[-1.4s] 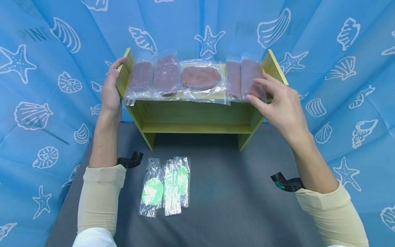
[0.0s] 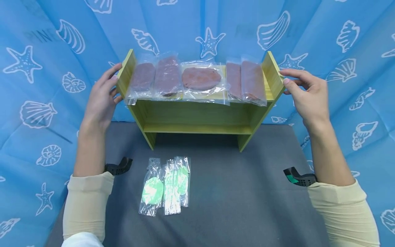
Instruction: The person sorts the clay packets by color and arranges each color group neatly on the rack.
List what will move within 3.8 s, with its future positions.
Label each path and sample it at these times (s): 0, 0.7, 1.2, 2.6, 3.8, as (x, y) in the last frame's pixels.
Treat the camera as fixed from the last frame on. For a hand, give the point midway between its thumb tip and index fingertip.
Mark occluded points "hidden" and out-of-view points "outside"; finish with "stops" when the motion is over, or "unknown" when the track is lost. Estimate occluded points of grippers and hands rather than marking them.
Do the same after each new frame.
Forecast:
left hand: (122, 69) (120, 93) (129, 120) (144, 168) (152, 191)

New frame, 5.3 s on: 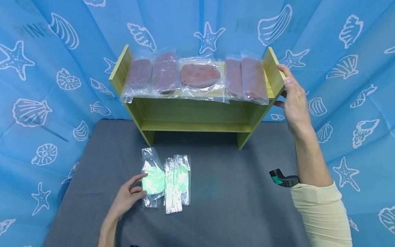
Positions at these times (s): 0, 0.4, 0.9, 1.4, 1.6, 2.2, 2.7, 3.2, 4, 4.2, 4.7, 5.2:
round green clay packet: (154, 180) (154, 175) (154, 167) (157, 152) (158, 149) (159, 135) (160, 125) (163, 119) stops
left hand: (151, 183) (152, 178) (151, 171) (152, 158) (153, 155) (154, 139) (155, 127) (159, 121) (158, 120) (156, 121) (154, 123) (152, 138)

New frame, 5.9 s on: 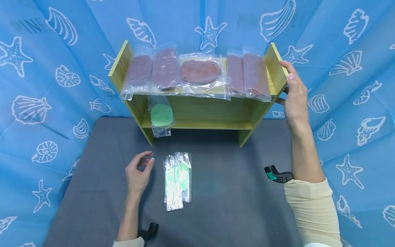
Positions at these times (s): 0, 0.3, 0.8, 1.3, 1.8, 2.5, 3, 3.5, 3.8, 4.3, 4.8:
long green clay packet: (173, 183) (173, 183) (173, 183) (174, 182) (175, 182) (174, 182) (176, 182) (173, 181) (172, 182) (171, 180) (174, 173)
left hand: (156, 156) (160, 162) (168, 174) (171, 177) (174, 178) (177, 177) (179, 177) (176, 176) (176, 177) (175, 175) (173, 168)

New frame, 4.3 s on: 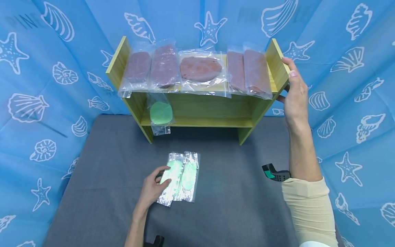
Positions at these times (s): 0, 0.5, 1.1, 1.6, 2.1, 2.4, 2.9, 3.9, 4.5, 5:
long green clay packet: (171, 178) (174, 172) (177, 160) (177, 144) (177, 126) (179, 121) (182, 114) stops
left hand: (175, 173) (173, 166) (174, 161) (173, 144) (171, 131) (177, 123) (182, 114) (183, 113) (177, 116) (174, 132)

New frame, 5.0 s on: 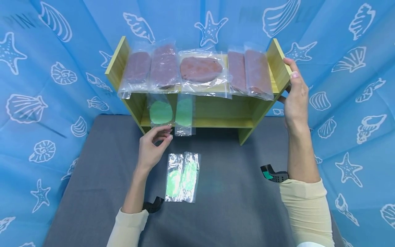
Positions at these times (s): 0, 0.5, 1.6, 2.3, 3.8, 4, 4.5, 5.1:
left hand: (174, 132) (171, 151) (174, 175) (178, 180) (173, 177) stops

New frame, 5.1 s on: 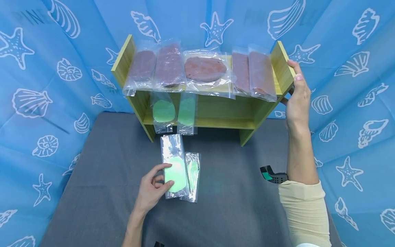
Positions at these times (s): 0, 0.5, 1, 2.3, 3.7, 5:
oval green clay packet: (175, 170) (176, 165) (173, 158) (193, 122) (212, 114) (213, 115)
left hand: (176, 174) (177, 168) (173, 162) (196, 123) (216, 114) (209, 115)

